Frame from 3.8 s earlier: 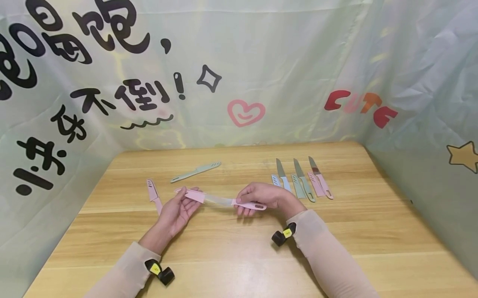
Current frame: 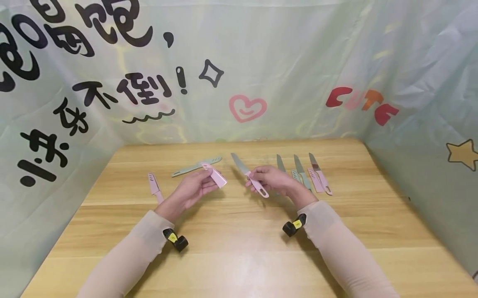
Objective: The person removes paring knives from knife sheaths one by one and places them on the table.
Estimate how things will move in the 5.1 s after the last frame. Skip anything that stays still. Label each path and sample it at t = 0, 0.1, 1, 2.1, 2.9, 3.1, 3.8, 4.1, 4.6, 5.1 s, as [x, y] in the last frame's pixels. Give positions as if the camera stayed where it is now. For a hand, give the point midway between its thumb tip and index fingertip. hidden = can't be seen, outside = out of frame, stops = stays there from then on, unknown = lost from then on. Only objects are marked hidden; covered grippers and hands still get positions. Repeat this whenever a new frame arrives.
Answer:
pink-handled paring knife: [249, 175] [249, 176] [253, 172] [264, 170] [267, 174] stops
pink knife sheath: [215, 175] [216, 174] [225, 171] [241, 172] [250, 177] [253, 178] [257, 181] stops
left hand: [217, 172] [218, 171] [229, 168] [246, 170] [255, 176] [257, 176] [261, 180] stops
right hand: [253, 177] [253, 177] [259, 172] [266, 169] [268, 173] [269, 173] [270, 177] stops

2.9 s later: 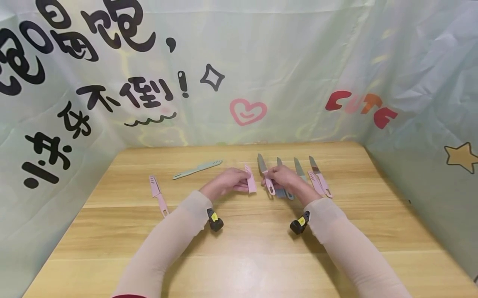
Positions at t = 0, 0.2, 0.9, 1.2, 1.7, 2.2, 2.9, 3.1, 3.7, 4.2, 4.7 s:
pink-handled paring knife: [266, 175] [266, 175] [268, 177] [267, 177] [266, 177] [267, 177] [266, 178] [266, 178] [263, 164] stops
pink knife sheath: [250, 180] [253, 180] [257, 183] [258, 184] [258, 184] [258, 185] stops
left hand: [255, 178] [257, 179] [262, 183] [262, 183] [262, 185] [260, 184] [259, 185] [259, 185] [257, 184] [252, 180] [242, 175]

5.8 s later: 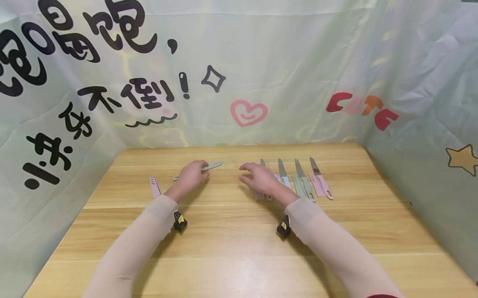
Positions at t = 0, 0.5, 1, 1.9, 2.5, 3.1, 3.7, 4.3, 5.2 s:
green-handled paring knife: [177, 178] [200, 168] [203, 168] [197, 178] [204, 176] [213, 176] [220, 175] [229, 177] [240, 184]
green knife sheath: [213, 166] [211, 166] [212, 165] [212, 166] [210, 157] [214, 156] [212, 158] [216, 161] [224, 173]
left hand: [212, 170] [207, 168] [209, 167] [211, 170] [210, 166] [216, 165] [218, 165] [224, 167] [230, 172]
right hand: [243, 173] [238, 174] [236, 174] [236, 173] [235, 173] [232, 172] [231, 174] [233, 181] [245, 187]

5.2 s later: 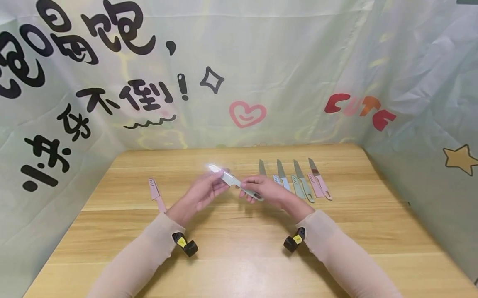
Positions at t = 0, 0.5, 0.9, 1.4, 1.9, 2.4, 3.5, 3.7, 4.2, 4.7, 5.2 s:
green-handled paring knife: [239, 185] [242, 189] [245, 191] [245, 194] [247, 196] [248, 198] [252, 197] [252, 197] [255, 196] [256, 194] [257, 191]
green knife sheath: [223, 175] [225, 181] [224, 184] [224, 187] [223, 189] [221, 189] [216, 187] [215, 187] [213, 185] [211, 183] [208, 179]
left hand: [229, 173] [230, 179] [230, 182] [229, 185] [228, 187] [226, 188] [222, 185] [221, 185] [219, 183] [216, 180] [214, 177]
right hand: [244, 188] [248, 190] [250, 192] [252, 195] [253, 198] [255, 200] [260, 200] [260, 200] [262, 198] [264, 196] [265, 194]

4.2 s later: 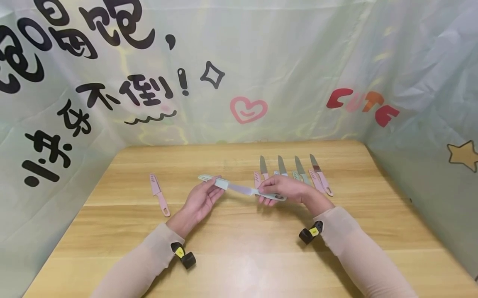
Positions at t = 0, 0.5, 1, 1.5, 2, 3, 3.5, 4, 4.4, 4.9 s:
green-handled paring knife: [255, 192] [255, 191] [256, 188] [254, 182] [252, 178] [249, 175] [247, 176] stops
green knife sheath: [214, 180] [212, 178] [209, 175] [215, 175] [217, 173] [224, 174] [226, 175] [229, 177] [232, 179] [234, 182]
left hand: [219, 179] [217, 176] [215, 173] [219, 174] [222, 172] [229, 173] [232, 175] [234, 178] [237, 180] [239, 184]
right hand: [263, 194] [264, 192] [266, 190] [262, 184] [257, 179] [253, 177] [250, 178] stops

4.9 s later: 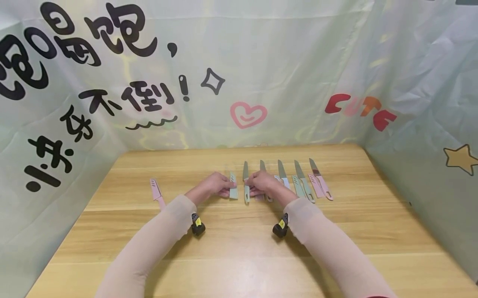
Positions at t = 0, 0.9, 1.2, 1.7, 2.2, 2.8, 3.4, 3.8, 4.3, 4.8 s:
left hand: [239, 188] [238, 191] [237, 191] [236, 190] [231, 189] [223, 189] [211, 191] [197, 190] [179, 192] [167, 196]
right hand: [249, 185] [248, 186] [249, 187] [250, 182] [251, 181] [247, 181] [243, 182] [240, 183] [234, 186] [225, 189]

